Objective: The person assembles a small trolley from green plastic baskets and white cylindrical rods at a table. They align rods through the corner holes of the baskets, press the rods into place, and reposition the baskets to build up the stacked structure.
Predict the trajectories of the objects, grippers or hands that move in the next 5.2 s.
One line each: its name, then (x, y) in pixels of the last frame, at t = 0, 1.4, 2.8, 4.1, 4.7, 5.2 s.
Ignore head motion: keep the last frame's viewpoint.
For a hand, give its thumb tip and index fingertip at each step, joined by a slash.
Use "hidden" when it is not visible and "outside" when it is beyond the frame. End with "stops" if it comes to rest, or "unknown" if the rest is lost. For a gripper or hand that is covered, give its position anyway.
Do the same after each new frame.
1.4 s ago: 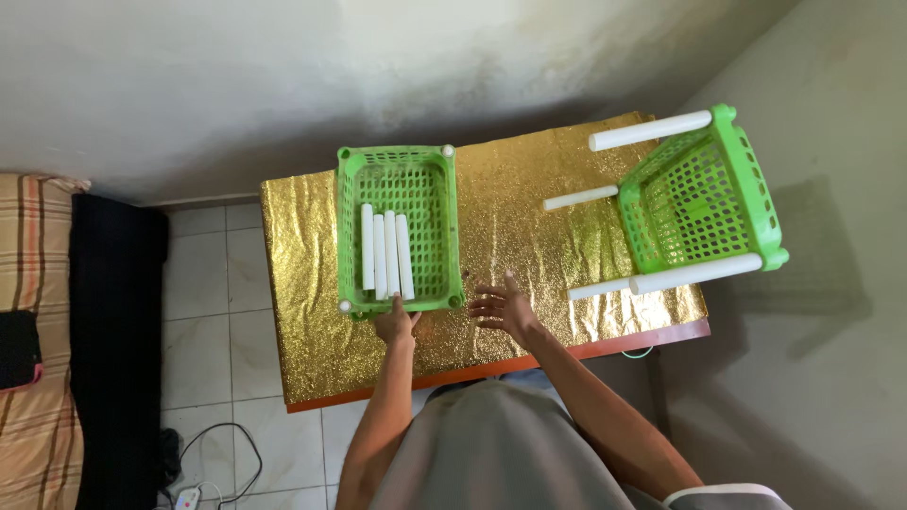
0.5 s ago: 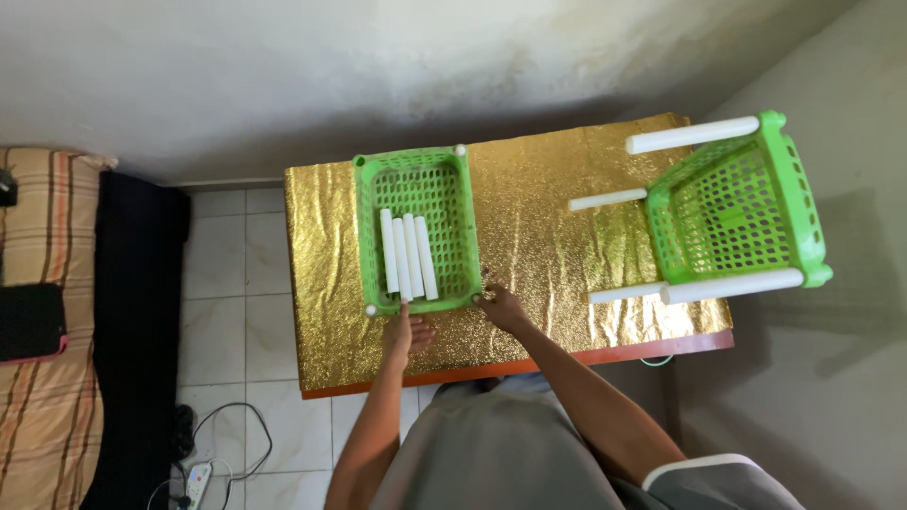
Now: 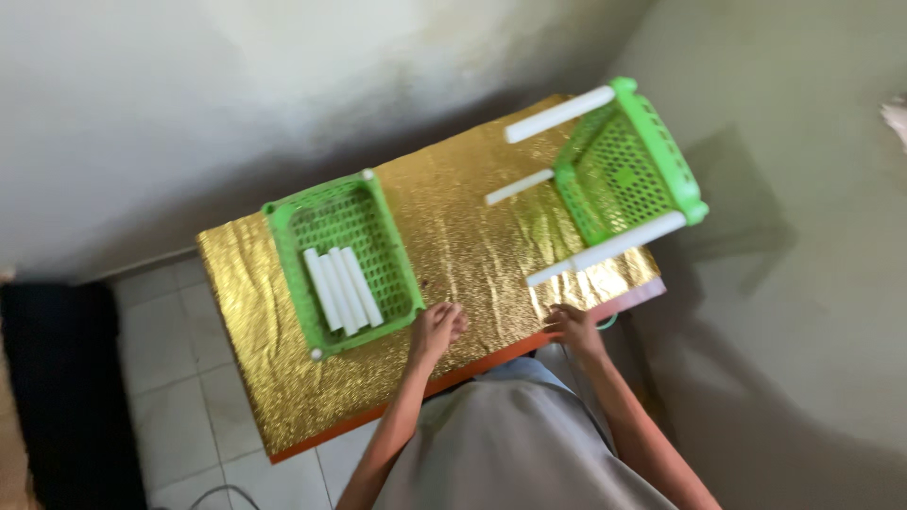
green plastic basket: (626, 173) (546, 215) (514, 248) (505, 258) stops
white cylindrical rod: (628, 241) (628, 241) (626, 267) (636, 269) stops
left hand: (456, 305)/(459, 311) (478, 317)/(476, 318) (590, 311)/(572, 252) (572, 298)/(565, 254) (577, 293)/(566, 254) (575, 290)/(568, 253)
right hand: (551, 305)/(545, 301) (603, 239)/(586, 247) (619, 246)/(599, 262) (600, 256)/(605, 264) (627, 291)/(623, 273) (622, 281)/(616, 282)

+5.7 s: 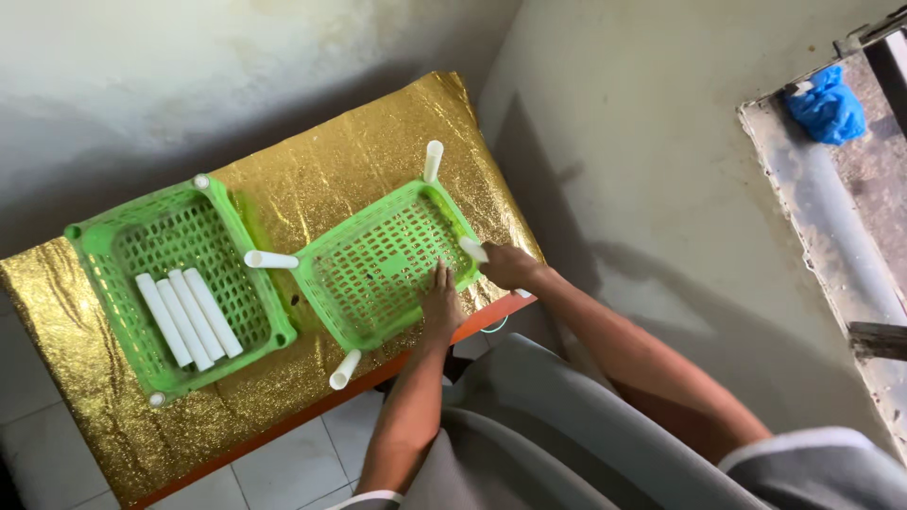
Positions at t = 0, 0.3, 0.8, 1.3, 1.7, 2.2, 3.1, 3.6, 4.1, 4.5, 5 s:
green plastic basket: (388, 265) (389, 262) (384, 271) (384, 271) (384, 271) (384, 271) (414, 250) (418, 245) (414, 237) (407, 239) (404, 239)
white cylindrical rod: (493, 268) (490, 274) (410, 261) (252, 322) (222, 306) stops
white cylindrical rod: (346, 368) (346, 368) (346, 368) (346, 368) (346, 368) (346, 368) (432, 356) (455, 346) (486, 336) (494, 304) (491, 303)
left hand: (461, 309)/(449, 260) (462, 293)/(444, 251) (410, 281)/(417, 277) (268, 350)/(263, 339) (232, 317)/(227, 322) (321, 349)/(326, 361) (407, 369)/(428, 340) (392, 333)/(405, 289) (430, 324)/(429, 266) (455, 332)/(442, 264) (446, 318)/(457, 275)
right hand: (479, 266)/(482, 254) (482, 260)/(483, 268) (405, 249)/(406, 263) (363, 268)/(351, 279) (426, 286)/(415, 297) (364, 330)/(360, 362) (449, 324)/(407, 349) (443, 315)/(426, 323) (459, 309)/(460, 321) (470, 285)/(470, 298) (468, 292)/(471, 297)

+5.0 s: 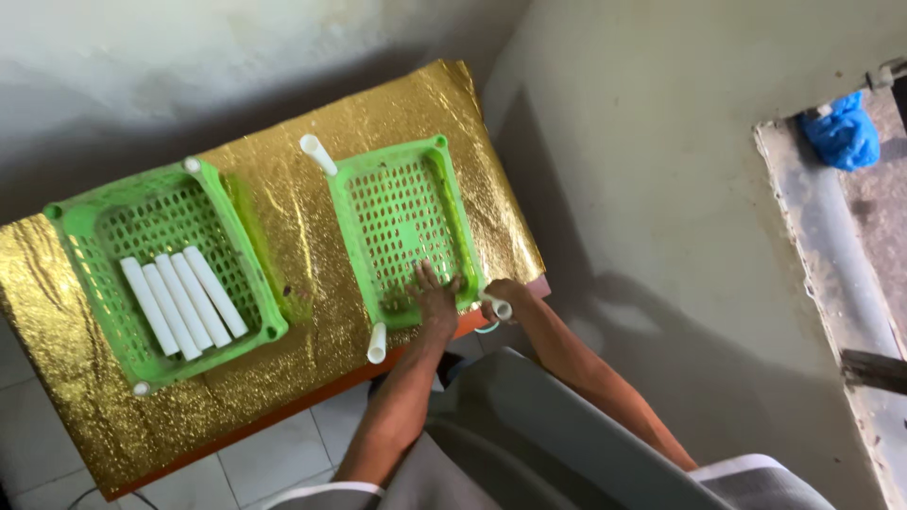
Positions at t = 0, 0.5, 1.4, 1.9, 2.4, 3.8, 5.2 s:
white cylindrical rod: (495, 305) (499, 303) (488, 274) (496, 268) (392, 257) (236, 281) (236, 284)
white cylindrical rod: (377, 343) (377, 343) (377, 343) (377, 343) (377, 343) (377, 343) (506, 310)
left hand: (446, 315)/(458, 272) (444, 301)/(460, 270) (449, 296)/(457, 265) (471, 284)/(462, 276) (393, 282)/(395, 280) (225, 302)/(226, 303) (493, 354)/(489, 295)
right hand: (470, 291)/(473, 296) (472, 290)/(473, 301) (473, 266)/(482, 264) (489, 252)/(502, 264) (385, 248)/(386, 267) (417, 291)/(409, 306) (486, 311)/(478, 289)

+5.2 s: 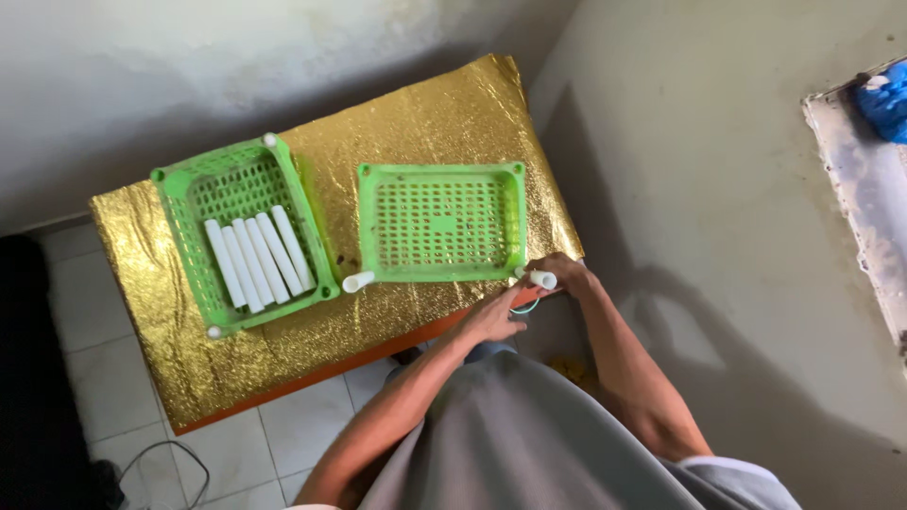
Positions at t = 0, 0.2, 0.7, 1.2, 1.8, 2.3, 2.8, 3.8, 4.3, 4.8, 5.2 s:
green plastic basket: (442, 222) (437, 234) (432, 234) (430, 232) (426, 235) stops
white cylindrical rod: (540, 279) (543, 263) (540, 241) (543, 244) (542, 255) (538, 243) (517, 241) (472, 238) (302, 263) (238, 258) (239, 258)
left hand: (525, 327)/(524, 270) (531, 318)/(523, 265) (485, 253)/(463, 217) (475, 256)/(452, 210) (474, 259)/(450, 211) (469, 263)/(450, 211) (475, 260)/(449, 210) (463, 224)/(455, 243) (297, 262)/(302, 263) (267, 256)/(267, 262) (362, 334)/(378, 299)
right hand: (520, 282)/(514, 263) (527, 265)/(517, 262) (524, 229)/(509, 244) (517, 219)/(518, 224) (513, 243)/(523, 255) (514, 229)/(504, 246) (525, 268)/(526, 253) (475, 219)/(464, 233) (379, 245)/(380, 243) (444, 288)/(436, 292) (415, 293)/(412, 297)

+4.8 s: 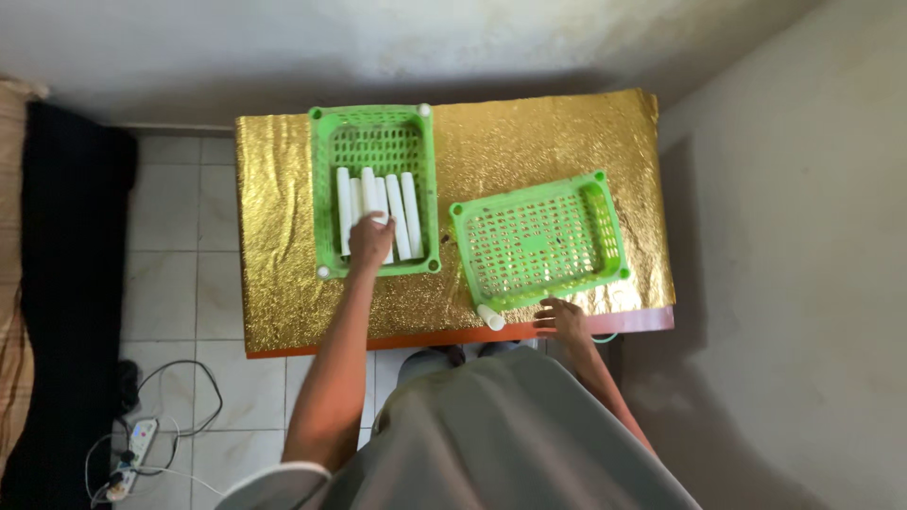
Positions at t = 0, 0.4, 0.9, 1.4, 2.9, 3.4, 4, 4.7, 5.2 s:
green plastic basket: (539, 242) (539, 242) (540, 215) (532, 221) (521, 225) stops
white cylindrical rod: (490, 317) (490, 317) (490, 317) (601, 303) (608, 323) (606, 313) (607, 325) stops
left hand: (400, 216)/(394, 221) (461, 315)/(483, 286) (530, 338)/(534, 308) (557, 285)/(550, 263) (550, 287)/(561, 237) (539, 279)/(562, 235) (549, 288)/(560, 238) (549, 284)/(559, 237) (557, 290)/(560, 237)
right hand: (552, 293)/(536, 295) (521, 290)/(510, 293) (565, 259)/(552, 257) (612, 287)/(580, 304) (583, 301)/(588, 314) (601, 290)/(585, 304) (582, 305)/(584, 318) (580, 297)/(583, 311) (573, 308)/(585, 315)

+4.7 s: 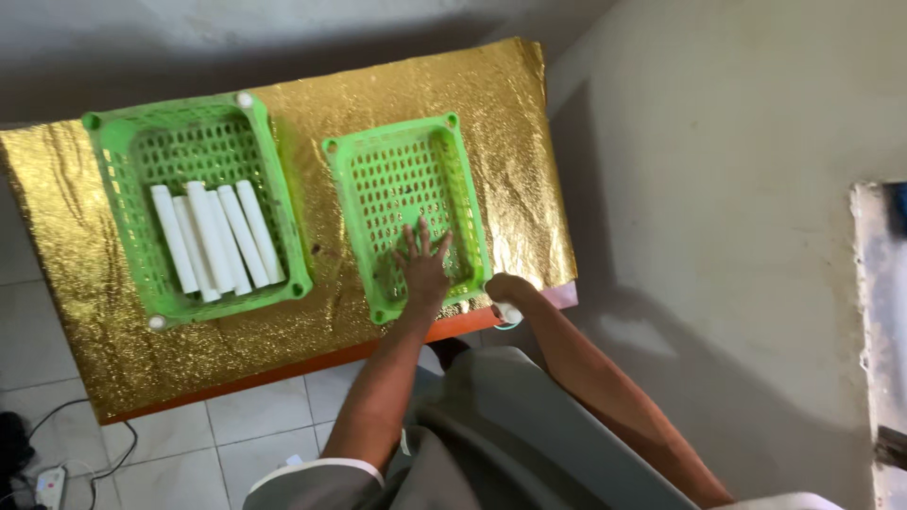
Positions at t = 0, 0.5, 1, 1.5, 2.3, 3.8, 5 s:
green plastic basket with white corner caps: (197, 210) (197, 210) (197, 210) (197, 210) (197, 210) (204, 225) (232, 251)
white cylindrical rod: (506, 309) (512, 311) (517, 312) (521, 295) (365, 285) (264, 255) (264, 255)
left hand: (449, 276)/(452, 225) (459, 280)/(453, 225) (451, 275)/(454, 221) (449, 272)/(450, 222) (361, 310)/(355, 305) (192, 299)/(191, 288) (311, 318)/(313, 313)
right hand: (480, 289)/(485, 303) (475, 300)/(488, 304) (487, 302)/(497, 300) (510, 274)/(502, 276) (334, 282)/(356, 271) (303, 288)/(310, 279) (477, 276)/(486, 274)

